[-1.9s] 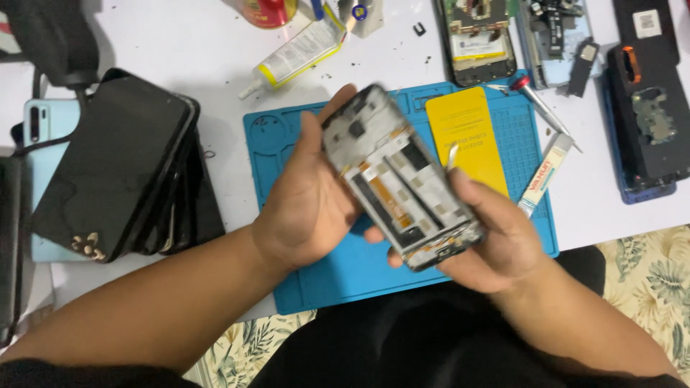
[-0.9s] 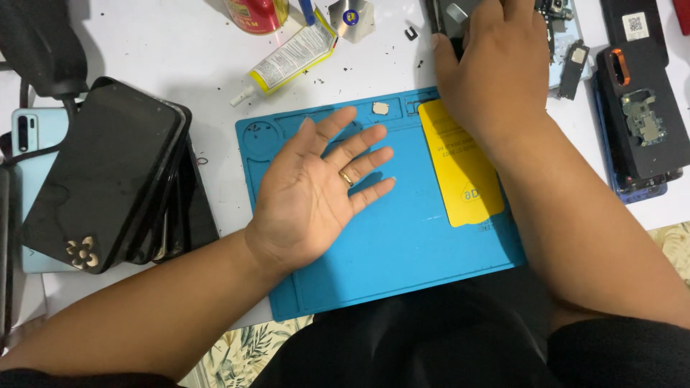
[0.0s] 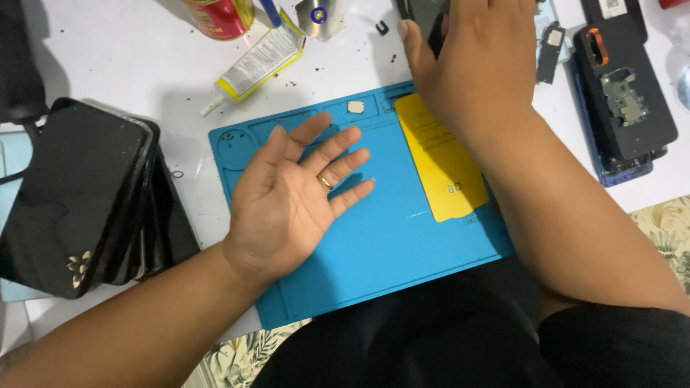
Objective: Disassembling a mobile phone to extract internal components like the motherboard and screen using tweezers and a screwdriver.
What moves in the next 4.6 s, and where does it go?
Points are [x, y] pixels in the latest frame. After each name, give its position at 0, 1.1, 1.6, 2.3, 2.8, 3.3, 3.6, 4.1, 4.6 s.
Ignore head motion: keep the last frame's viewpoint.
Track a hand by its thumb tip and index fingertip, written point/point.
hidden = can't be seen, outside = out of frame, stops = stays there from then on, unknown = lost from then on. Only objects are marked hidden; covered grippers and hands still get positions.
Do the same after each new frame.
phone screen assembly with exposed frame: [431, 22] [449, 10] stops
curved metal tweezers: hidden [390, 167] [382, 179] [374, 174] [383, 180] [387, 180] [389, 178] [392, 185] [388, 191]
black smartphone: [70, 196] [70, 196] [70, 196] [70, 196] [70, 196] [70, 196] [70, 196] [70, 196] [97, 173]
left hand: [279, 131]/[326, 121] [300, 129]/[343, 158] [354, 184]/[350, 210] [328, 195]/[321, 213] [368, 237]/[337, 239] [390, 256]/[338, 258] [389, 260]/[336, 259] [342, 205]/[322, 204] [134, 208]/[41, 181]
right hand: [412, 26]/[447, 2] [374, 187]/[411, 171] [375, 200]/[403, 176] [369, 196]/[397, 174] [379, 206]/[408, 182] [378, 201]/[403, 176] [381, 200]/[407, 176] [387, 214]/[408, 184] [386, 220]/[409, 189]

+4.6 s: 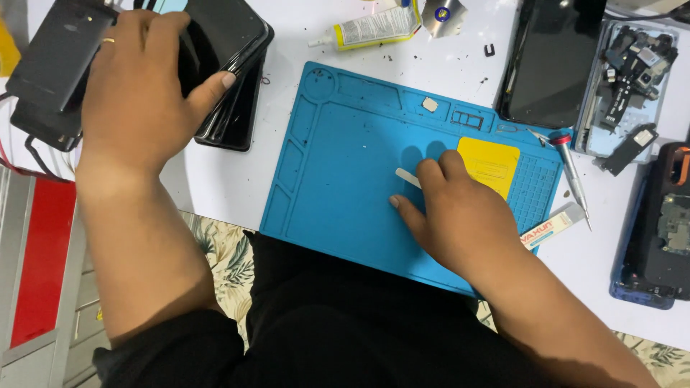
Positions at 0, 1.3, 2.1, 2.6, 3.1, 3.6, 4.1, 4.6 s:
curved metal tweezers: [411, 179] [409, 179] [409, 179] [412, 180] [420, 197] [451, 170] [435, 149] [436, 153]
black smartphone: [210, 45] [126, 30] [154, 28] [330, 128] [350, 154] [348, 152] [349, 150] [359, 160]
left hand: [224, 79]/[180, 23] [125, 25]/[99, 8] [141, 56]/outside [323, 138]/[334, 126] [346, 156]/[364, 155] [352, 173]/[393, 152] [352, 152]/[394, 129] [369, 176]/[408, 162]
right hand: [395, 201]/[429, 187] [394, 203]/[426, 188] [393, 203]/[427, 189] [395, 203]/[427, 186] [401, 209]/[438, 204] [465, 186]/[480, 188] [466, 157]/[441, 140] [448, 153]/[447, 133]

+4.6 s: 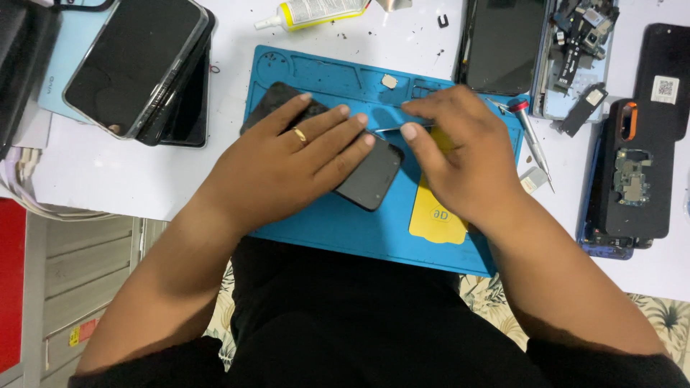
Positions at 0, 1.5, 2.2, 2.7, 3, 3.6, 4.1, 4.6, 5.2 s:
curved metal tweezers: [397, 128] [427, 103] stops
black smartphone: [323, 145] [374, 77] [378, 84] [378, 82] [377, 81] [377, 81] [381, 91] stops
flat Yaxun pry tool: [532, 181] [532, 181] [532, 181] [532, 181] [532, 181] [532, 181] [532, 181] [532, 181] [510, 189]
left hand: [332, 159]/[369, 140] [392, 56]/[394, 43] [396, 71]/[398, 47] [399, 70]/[396, 43] [401, 70]/[396, 43] [398, 69]/[395, 40] [404, 79]/[401, 41] [403, 79]/[401, 44] [409, 80]/[405, 50]
right hand: [408, 127]/[405, 106] [448, 175]/[480, 117] [445, 174]/[478, 151] [446, 175]/[473, 137] [448, 177]/[480, 148] [448, 178]/[470, 156] [445, 175]/[470, 124] [446, 179]/[463, 161] [511, 214]/[497, 205]

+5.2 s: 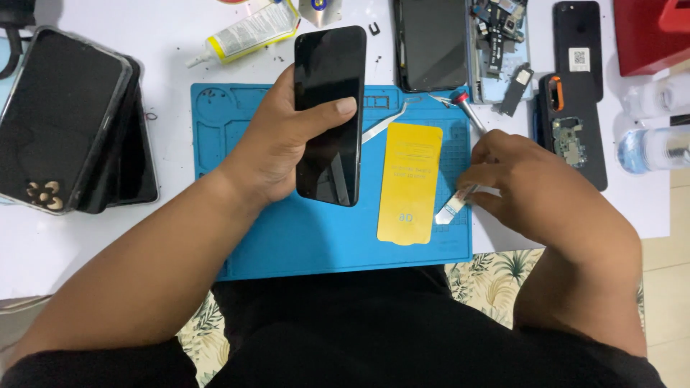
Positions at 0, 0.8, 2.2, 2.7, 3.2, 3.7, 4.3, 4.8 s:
black smartphone: [330, 116] [346, 125] [370, 144] [352, 162] [350, 160] [358, 162] [353, 192] [345, 195]
flat Yaxun pry tool: [466, 192] [477, 59] [496, 161] [502, 141] [500, 122] [514, 108] [501, 114] [488, 120]
left hand: [352, 104]/[342, 71] [354, 108]/[361, 79] [346, 141]/[413, 123] [331, 122]/[408, 105] [324, 108]/[407, 103] [318, 96]/[403, 100] [376, 138]/[393, 103] [384, 191]/[391, 125]
right hand: [473, 202]/[459, 195] [459, 68]/[473, 76] [433, 156]/[451, 141] [436, 133]/[453, 126] [443, 117]/[461, 110] [454, 105]/[469, 89] [437, 116]/[444, 102] [420, 123]/[432, 111]

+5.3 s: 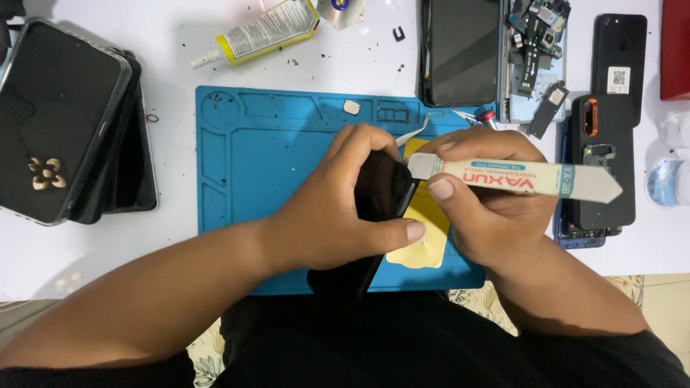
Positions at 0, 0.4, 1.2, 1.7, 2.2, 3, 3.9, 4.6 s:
black smartphone: [372, 221] [388, 213] [375, 196] [367, 188] [359, 192] [354, 206] [356, 212] [355, 216]
flat Yaxun pry tool: [515, 177] [500, 195] [480, 244] [475, 201] [457, 216] [429, 236] [422, 268] [422, 269]
left hand: [414, 229]/[397, 163] [428, 225]/[398, 154] [429, 205]/[363, 137] [408, 173]/[368, 126] [368, 171]/[345, 137] [359, 131]/[328, 141] [348, 139]/[342, 152] [353, 148]/[346, 165]
right hand: [437, 177]/[449, 155] [428, 186]/[437, 155] [425, 209]/[437, 184] [412, 168]/[417, 150] [405, 182]/[405, 163] [386, 197]/[387, 182] [380, 196]/[390, 188] [379, 204]/[388, 196]

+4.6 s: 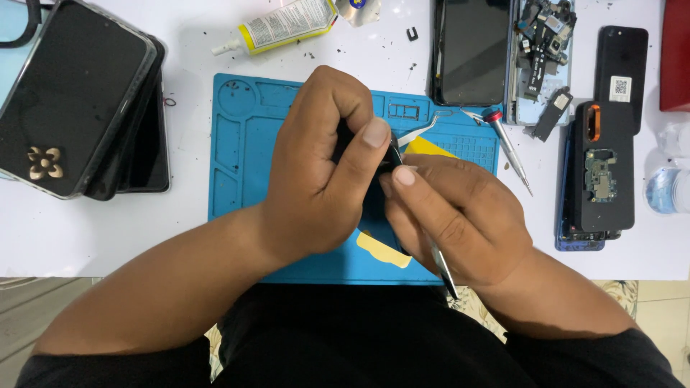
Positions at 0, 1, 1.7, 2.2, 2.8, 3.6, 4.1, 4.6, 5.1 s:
black smartphone: [374, 189] [362, 174] [350, 153] [345, 115] [337, 105] [347, 95] [349, 99] [344, 125] [344, 123]
flat Yaxun pry tool: [433, 248] [454, 206] [456, 197] [472, 195] [471, 220] [479, 199] [502, 207] [436, 209] [402, 200]
left hand: [377, 121]/[367, 140] [371, 103]/[343, 103] [333, 66]/[328, 74] [284, 33]/[286, 51] [303, 56]/[290, 26] [299, 41]/[303, 39] [321, 55]/[300, 40] [364, 91]/[321, 60] [375, 107]/[327, 64]
right hand: [392, 187]/[404, 173] [392, 180]/[387, 177] [396, 185]/[404, 187] [405, 164]/[416, 162] [415, 188]/[441, 185] [416, 171]/[422, 159] [481, 183]/[433, 156] [386, 212]/[399, 184] [369, 199]/[386, 190]

